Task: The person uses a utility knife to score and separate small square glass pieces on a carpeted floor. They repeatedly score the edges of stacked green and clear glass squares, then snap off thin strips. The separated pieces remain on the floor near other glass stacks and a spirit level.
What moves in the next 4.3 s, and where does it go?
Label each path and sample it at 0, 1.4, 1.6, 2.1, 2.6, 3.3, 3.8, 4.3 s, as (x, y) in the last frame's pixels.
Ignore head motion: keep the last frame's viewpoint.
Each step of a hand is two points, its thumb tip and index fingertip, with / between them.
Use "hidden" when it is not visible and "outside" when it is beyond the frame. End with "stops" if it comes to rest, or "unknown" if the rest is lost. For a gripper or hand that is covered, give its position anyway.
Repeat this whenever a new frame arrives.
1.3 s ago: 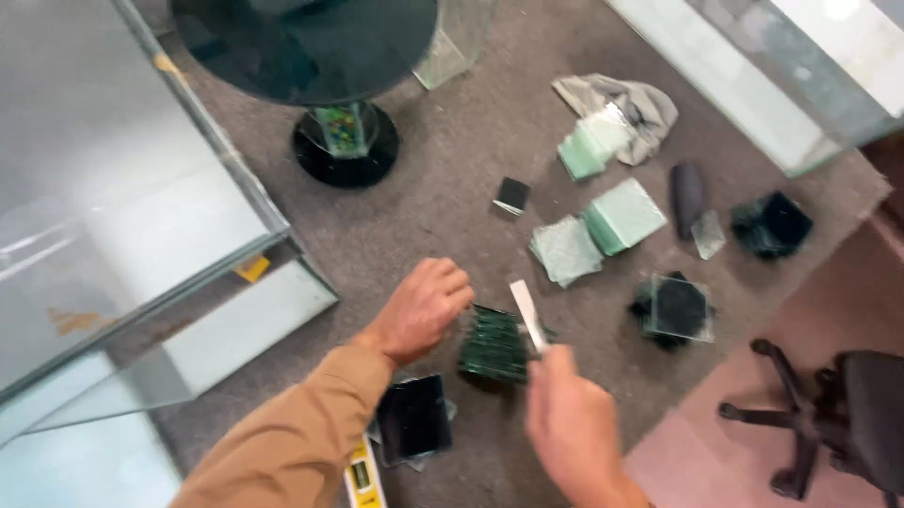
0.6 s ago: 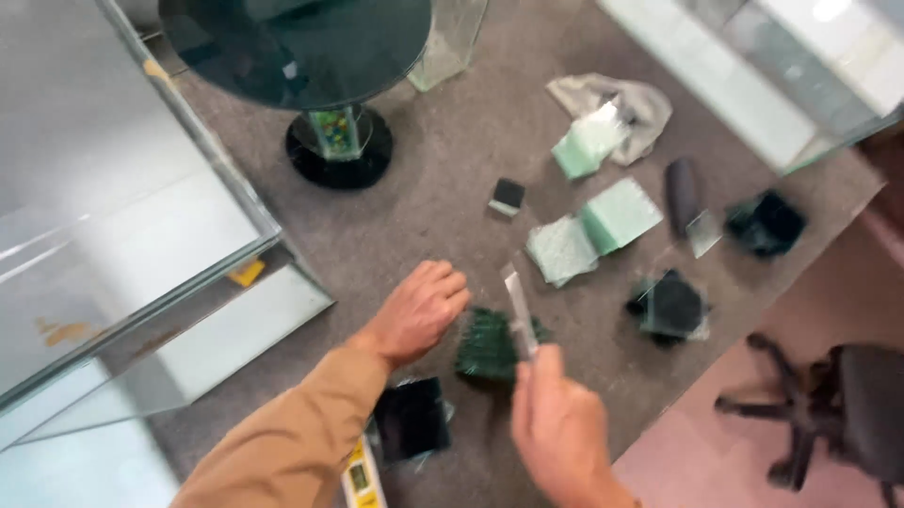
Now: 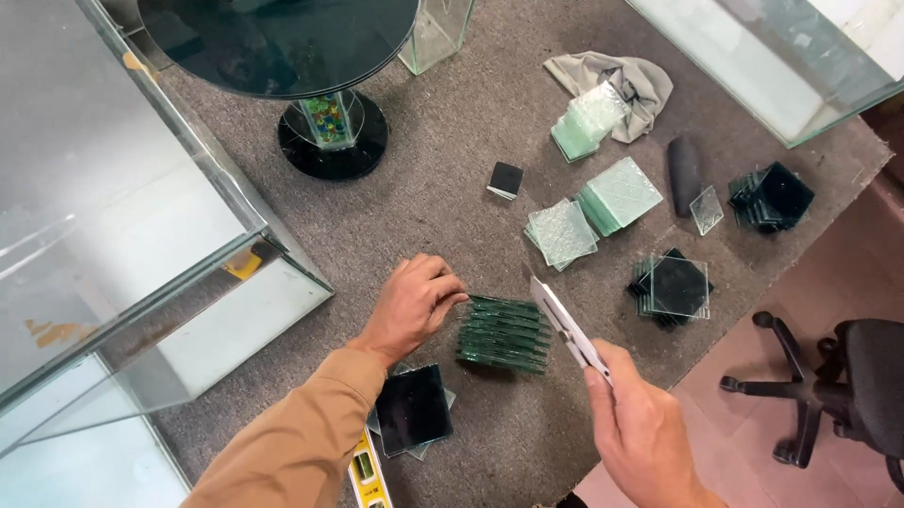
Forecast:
silver utility knife: (571, 332) (500, 312) (496, 305) (492, 301) (499, 295) (502, 291) (505, 295) (527, 296)
left hand: (469, 298)/(461, 295) (445, 293)/(449, 300) (460, 289)/(449, 302) (450, 285)/(447, 299) (449, 285)/(447, 299) (451, 288)/(451, 293) stops
right hand: (591, 377)/(586, 348) (508, 392)/(504, 319) (501, 387)/(503, 317) (495, 374)/(498, 317) (499, 370)/(505, 310) (512, 363)/(510, 304) (526, 365)/(517, 307) (548, 375)/(540, 312)

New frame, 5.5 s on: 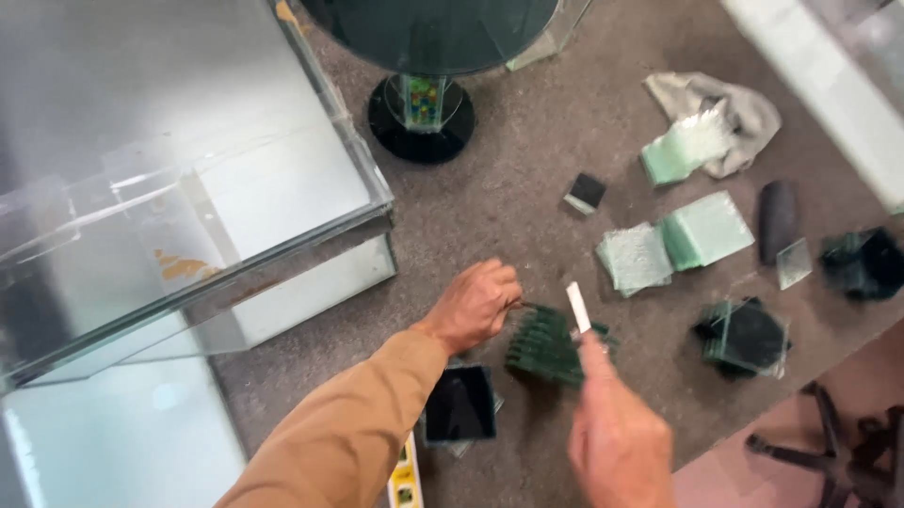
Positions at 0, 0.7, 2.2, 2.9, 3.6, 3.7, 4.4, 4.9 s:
silver utility knife: (581, 316) (548, 315) (533, 316) (533, 302) (535, 308) (532, 303) (531, 303) (532, 310)
right hand: (598, 405)/(587, 336) (568, 388)/(555, 327) (536, 373)/(531, 316) (537, 370)/(534, 315) (539, 363)/(533, 309) (539, 361)/(532, 312) (531, 361)/(528, 308) (530, 357)/(528, 311)

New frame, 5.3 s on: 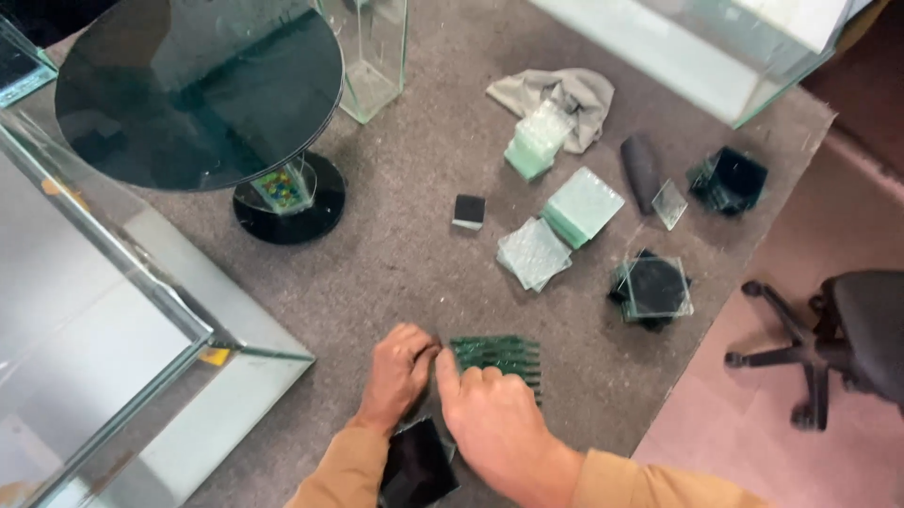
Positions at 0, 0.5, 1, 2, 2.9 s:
silver utility knife: (444, 347) (599, 337) (574, 349) (588, 345) (523, 423)
left hand: (435, 345)/(436, 356) (429, 352)/(435, 361) (471, 365)/(472, 366) (487, 363)/(479, 380) (473, 401)/(474, 403)
right hand: (469, 397)/(449, 352) (637, 369)/(615, 340) (607, 371)/(593, 366) (609, 369)/(614, 385) (565, 465)/(545, 428)

